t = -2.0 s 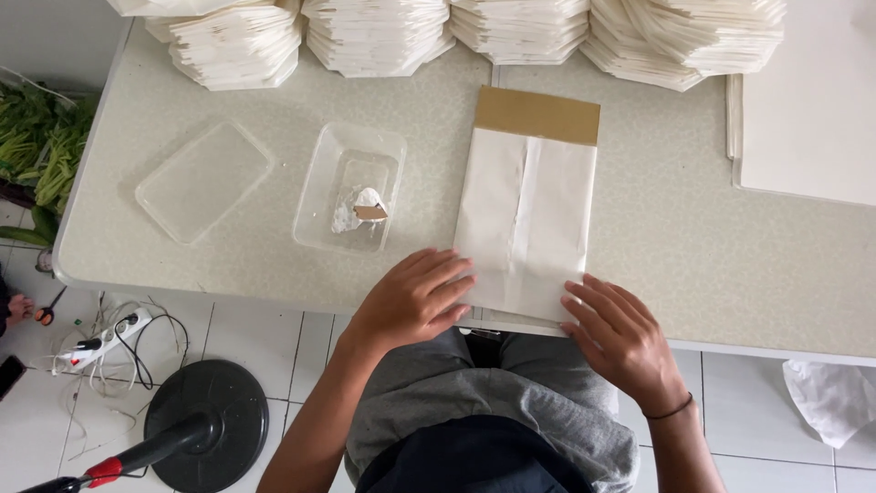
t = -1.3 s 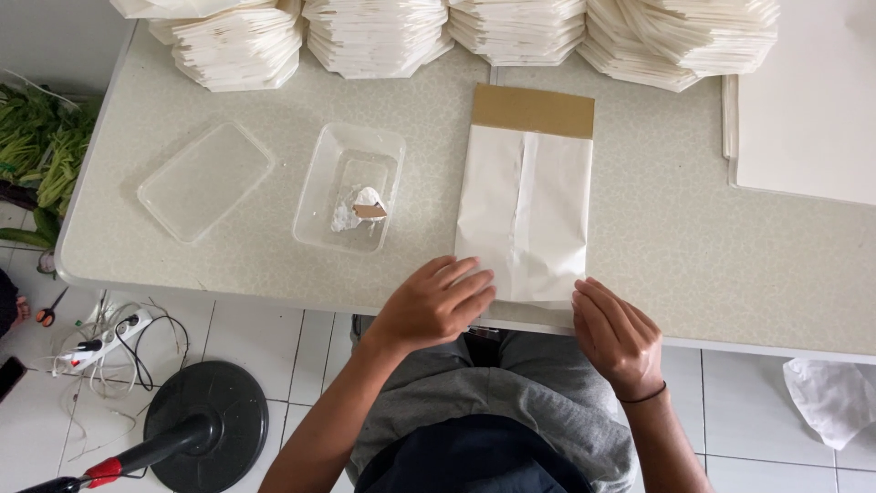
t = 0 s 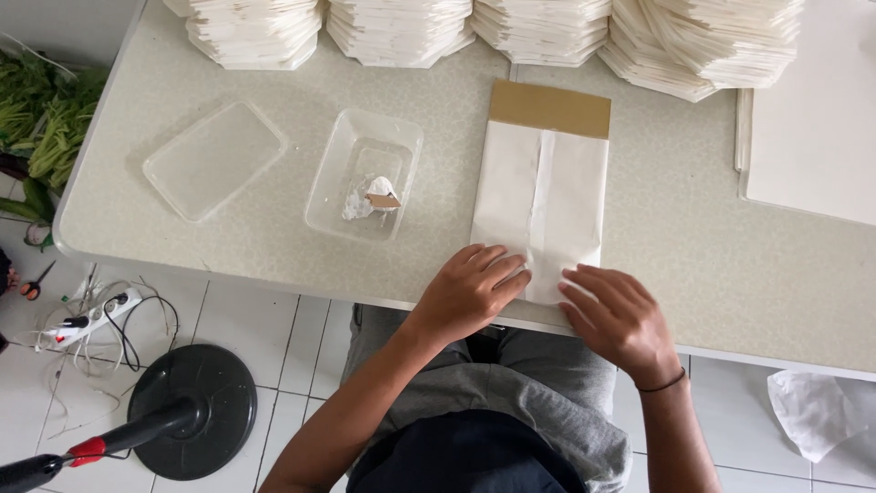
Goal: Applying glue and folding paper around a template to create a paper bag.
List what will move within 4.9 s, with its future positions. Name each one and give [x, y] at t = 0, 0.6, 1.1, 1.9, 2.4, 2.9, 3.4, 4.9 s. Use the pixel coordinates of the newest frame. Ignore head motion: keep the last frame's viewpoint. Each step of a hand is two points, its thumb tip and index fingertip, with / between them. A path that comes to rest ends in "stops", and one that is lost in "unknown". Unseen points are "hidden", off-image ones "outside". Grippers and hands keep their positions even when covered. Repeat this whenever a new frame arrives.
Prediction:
white paper bag wrapped around a brown cardboard template: [542, 197] [544, 196] [542, 195] [538, 215] [537, 213] [541, 202] stops
left hand: [511, 281]/[529, 276] [499, 270]/[522, 251] [497, 260]/[517, 240] [495, 278]/[508, 263] [495, 273]/[509, 261] [500, 261]/[514, 241] [505, 233]/[517, 235] [504, 195]/[524, 185]
right hand: [563, 303]/[555, 289] [572, 280]/[550, 257] [571, 272]/[552, 247] [571, 288]/[548, 269] [573, 282]/[548, 261] [560, 263]/[550, 230] [515, 290]/[515, 255] [467, 286]/[526, 246]

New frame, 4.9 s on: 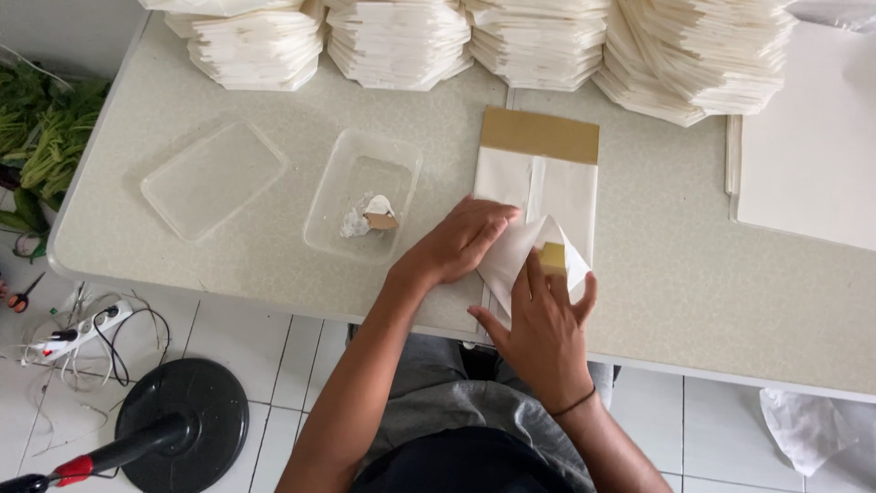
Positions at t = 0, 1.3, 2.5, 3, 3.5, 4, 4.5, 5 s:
left hand: [501, 217]/[520, 206] [506, 264]/[511, 222] [523, 253]/[522, 212] [528, 249]/[531, 207] [521, 257]/[529, 219] [526, 229]/[544, 204] [530, 228]/[546, 193] [530, 228]/[548, 191]
right hand: [464, 307]/[522, 267] [564, 274]/[572, 227] [532, 246]/[536, 210] [539, 239]/[542, 205] [540, 238]/[544, 205] stops

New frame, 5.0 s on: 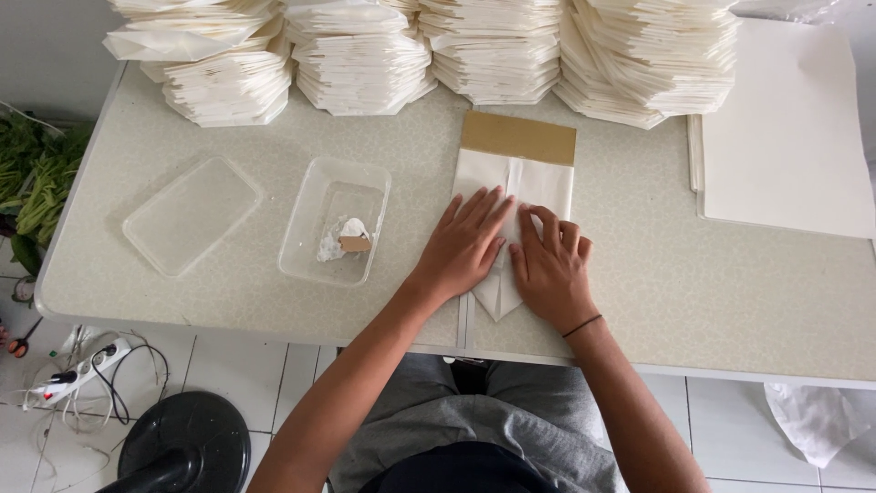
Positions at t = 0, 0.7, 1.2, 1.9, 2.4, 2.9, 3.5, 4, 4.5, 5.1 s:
left hand: [502, 239]/[516, 201] [468, 279]/[510, 280] [490, 287]/[494, 291] [496, 281]/[471, 242] [468, 288]/[477, 253] [469, 277]/[477, 239] [479, 274]/[482, 235] [482, 266]/[475, 220] [483, 258]/[473, 217] [492, 243]/[476, 216]
right hand: [513, 247]/[521, 212] [530, 240]/[526, 224] [531, 244]/[527, 229] [521, 285]/[515, 257] [504, 309]/[510, 262] [507, 299]/[512, 257] [502, 287]/[505, 251] [513, 279]/[516, 248] [510, 259]/[532, 226] [514, 248]/[535, 220]

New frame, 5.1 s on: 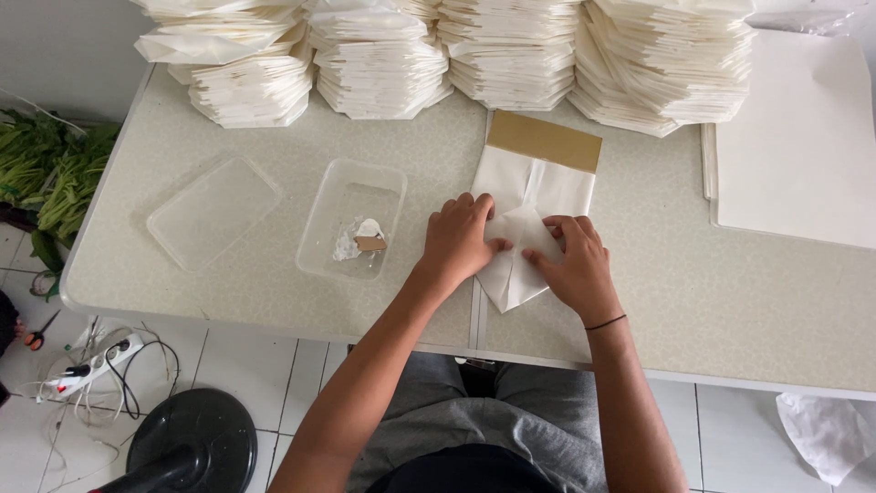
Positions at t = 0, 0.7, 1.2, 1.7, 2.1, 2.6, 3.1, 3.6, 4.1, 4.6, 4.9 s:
white paper bag wrapped around a brown cardboard template: [530, 219] [532, 218] [514, 238] stops
left hand: [506, 246]/[490, 219] [520, 226]/[509, 211] [499, 249]/[491, 245] [509, 243]/[505, 237] [503, 254]/[505, 234] [498, 256]/[502, 244] [488, 262]/[495, 261] [483, 275]/[494, 274] [490, 272]/[494, 272] [488, 271]/[497, 265] [487, 272]/[494, 262]
right hand: [526, 251]/[548, 224] [526, 231]/[543, 220] [518, 251]/[529, 242] [515, 238]/[522, 237] [513, 231]/[518, 231] [516, 256]/[520, 242] [528, 270]/[517, 263] [522, 283]/[512, 275] [520, 287]/[511, 276] [506, 300]/[502, 282] [508, 316]/[499, 284]

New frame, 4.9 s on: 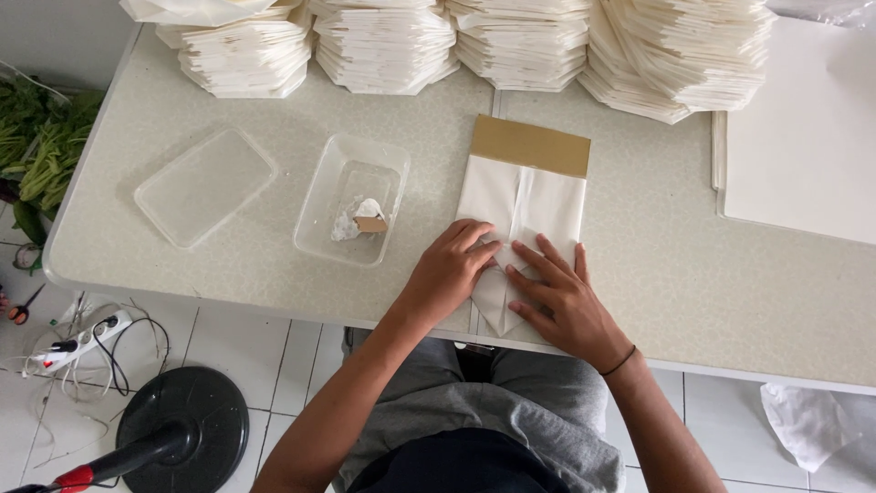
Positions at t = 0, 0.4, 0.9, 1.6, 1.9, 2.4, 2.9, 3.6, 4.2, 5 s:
left hand: [491, 259]/[497, 249] [489, 261]/[491, 258] [490, 259]/[490, 253] [489, 264]/[486, 256] [487, 271]/[489, 257] [480, 281]/[491, 257] [476, 314]/[493, 294] [487, 301]/[494, 293] [481, 320]/[490, 296] [495, 301]/[491, 298]
right hand: [510, 304]/[502, 271] [505, 312]/[501, 270] [509, 313]/[505, 277] [534, 301]/[527, 267] [526, 307]/[525, 268] [503, 317]/[495, 278] [507, 335]/[500, 282] [494, 343]/[502, 329] [496, 342]/[495, 338] [500, 319]/[519, 290]

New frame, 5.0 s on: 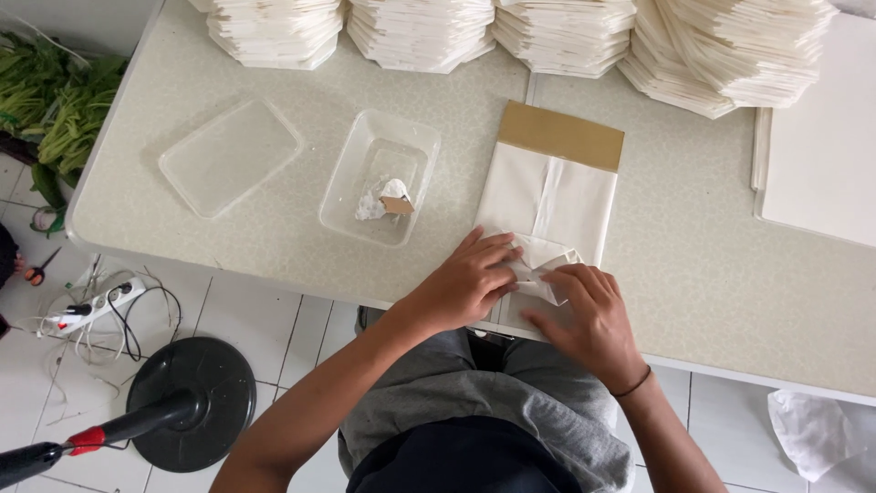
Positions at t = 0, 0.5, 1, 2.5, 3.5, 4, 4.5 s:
left hand: [518, 290]/[513, 287] [518, 287]/[513, 282] [522, 269]/[521, 265] [529, 254]/[523, 258] [523, 261]/[516, 262] [522, 255]/[515, 262] [519, 254]/[524, 246]
right hand: [524, 308]/[545, 280] [540, 293]/[542, 280] [537, 273]/[534, 266] [531, 258]/[540, 256] [538, 259]/[536, 257] [534, 259]/[535, 258] [536, 257]/[551, 252]

